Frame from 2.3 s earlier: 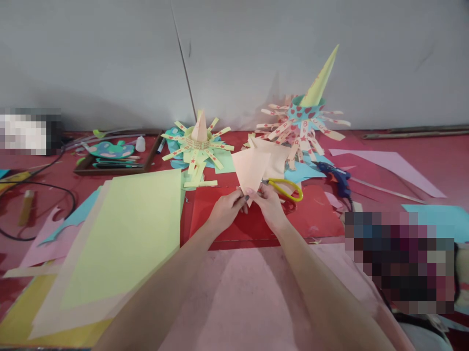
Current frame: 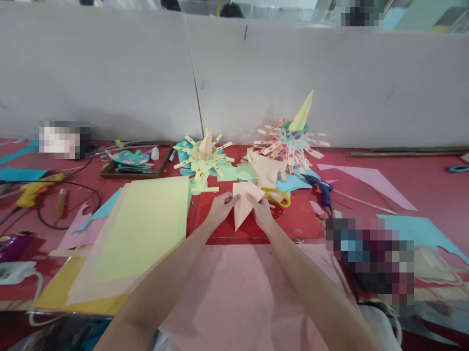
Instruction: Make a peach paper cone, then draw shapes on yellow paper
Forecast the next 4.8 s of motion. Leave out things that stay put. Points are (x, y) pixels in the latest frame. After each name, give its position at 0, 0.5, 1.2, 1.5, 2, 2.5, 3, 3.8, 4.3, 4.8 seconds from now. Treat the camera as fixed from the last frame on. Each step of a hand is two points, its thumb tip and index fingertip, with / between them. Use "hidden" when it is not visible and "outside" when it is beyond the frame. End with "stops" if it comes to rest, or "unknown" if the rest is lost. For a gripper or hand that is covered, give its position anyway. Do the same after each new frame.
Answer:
peach paper cone: (245, 199) (249, 195) (252, 183) (251, 180) (243, 174) (238, 167) (230, 162) (234, 174) (230, 160) (231, 161)
scissors with yellow and red handles: (276, 199) (276, 199) (276, 199) (276, 199) (269, 197) (267, 193) (266, 193) (285, 182) (276, 187) (272, 190)
left hand: (239, 195)/(230, 204) (243, 184)/(238, 195) (245, 184)/(244, 183) (248, 186)/(241, 191) (241, 181)/(239, 182) (235, 174)/(232, 177) (228, 169)/(225, 172) (232, 176)/(234, 179) (229, 167)/(226, 166) (229, 168)/(227, 169)
right hand: (247, 194)/(246, 189) (255, 185)/(252, 183) (265, 176)/(265, 182) (264, 176)/(264, 180) (274, 205)/(272, 194) (271, 201)/(273, 197) (267, 200)/(266, 197) (272, 189)/(276, 187) (267, 190)/(269, 192) (265, 197)/(269, 196)

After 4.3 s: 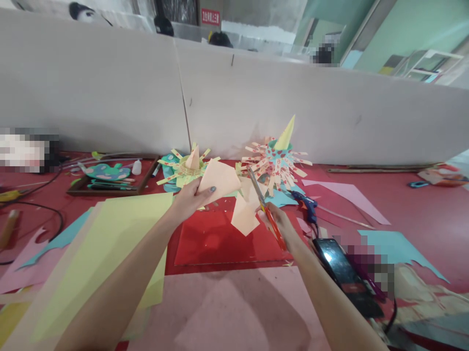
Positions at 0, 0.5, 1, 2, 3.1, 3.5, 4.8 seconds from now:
peach paper cone: (218, 180) (219, 181) (218, 183) (230, 194) (243, 204) (238, 212) (215, 173)
scissors with yellow and red handles: (265, 209) (261, 211) (262, 211) (275, 203) (286, 203) (276, 205) (247, 218)
left hand: (216, 188)/(215, 186) (217, 189)/(215, 189) (215, 190)/(216, 189) (215, 196)/(229, 190) (240, 209)/(239, 213) (231, 202)/(235, 195) (213, 172)/(210, 168)
right hand: (256, 212)/(258, 214) (255, 219)/(259, 218) (256, 217)/(260, 215) (267, 200)/(263, 211) (263, 205)/(268, 203) (257, 208)/(262, 207) (247, 208)/(245, 203)

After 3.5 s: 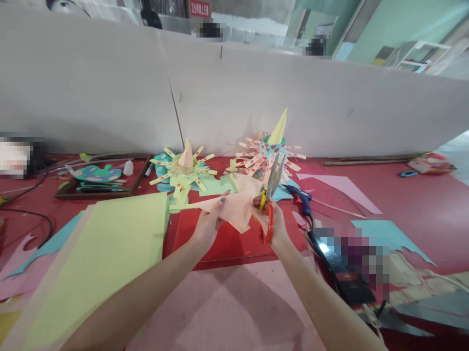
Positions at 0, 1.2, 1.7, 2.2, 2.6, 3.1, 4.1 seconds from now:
peach paper cone: (232, 209) (206, 171) (211, 174) (209, 173) (213, 177) stops
scissors with yellow and red handles: (267, 200) (242, 214) stops
left hand: (225, 200)/(229, 192) (204, 170)/(201, 166) (211, 174)/(209, 169) (208, 174)/(206, 169) (212, 176)/(210, 172) stops
right hand: (251, 204)/(256, 203) (241, 205)/(239, 199) (238, 215)/(237, 208) (238, 206)/(237, 199) (236, 213)/(235, 207) (233, 215)/(234, 222) (234, 217)/(236, 227)

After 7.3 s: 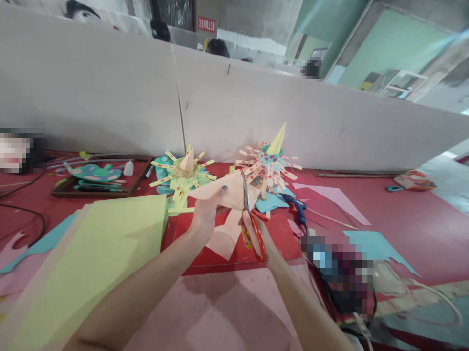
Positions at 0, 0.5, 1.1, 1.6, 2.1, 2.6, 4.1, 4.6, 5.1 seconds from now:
peach paper cone: (224, 190) (225, 191) (225, 191) (226, 192) (225, 190) (216, 183) (220, 208) (228, 206) (231, 212)
scissors with yellow and red handles: (249, 215) (250, 214) (251, 216) (255, 215) (259, 214) (262, 213) stops
left hand: (227, 187)/(226, 185) (228, 189)/(227, 188) (228, 189)/(227, 187) (228, 189)/(227, 189) (226, 188)/(225, 188) (217, 181)/(214, 178) (218, 185)/(222, 195) (227, 189)/(232, 194) (225, 195)/(234, 207)

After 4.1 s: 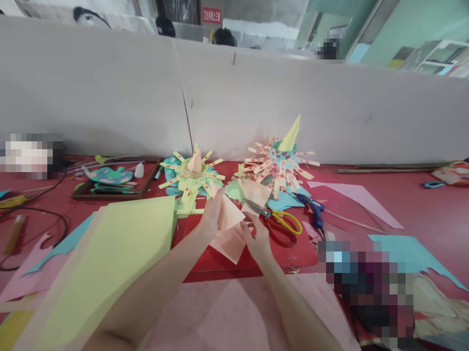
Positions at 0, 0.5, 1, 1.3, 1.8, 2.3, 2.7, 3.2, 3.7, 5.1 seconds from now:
peach paper cone: (228, 211) (237, 209) (241, 215) (246, 206) (241, 208) (240, 210) (243, 210) (243, 212) stops
left hand: (225, 187)/(230, 197) (236, 191)/(241, 196) (234, 197)/(243, 209) (232, 195)/(244, 201) (239, 200)/(239, 199) (242, 207)/(241, 201) (246, 207)/(245, 198) (245, 208)/(245, 199) (245, 207)/(244, 200) (245, 205)/(248, 197)
right hand: (244, 221)/(242, 214) (248, 219)/(248, 224) (249, 219)/(251, 226) (249, 220)/(251, 227) (256, 215)/(254, 205) (263, 213)/(258, 215) (249, 216)/(249, 230) (249, 217)/(247, 236) (252, 217)/(251, 233) (258, 213)/(256, 230)

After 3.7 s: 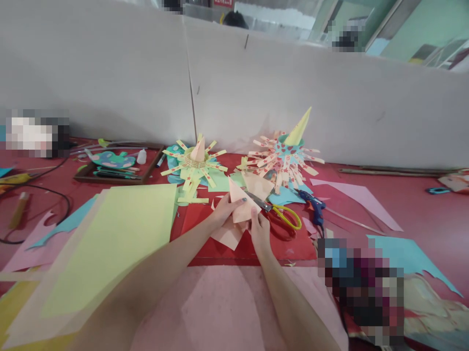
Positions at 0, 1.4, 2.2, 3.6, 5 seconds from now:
peach paper cone: (243, 203) (244, 205) (252, 206) (237, 209) (214, 173)
left hand: (246, 199)/(245, 192) (246, 196)/(250, 189) (232, 195)/(233, 194) (251, 224)/(241, 209) (224, 186)/(211, 170)
right hand: (253, 209)/(250, 225) (259, 205)/(255, 222) (264, 205)/(262, 222) (257, 213)/(258, 231) (255, 207)/(249, 207)

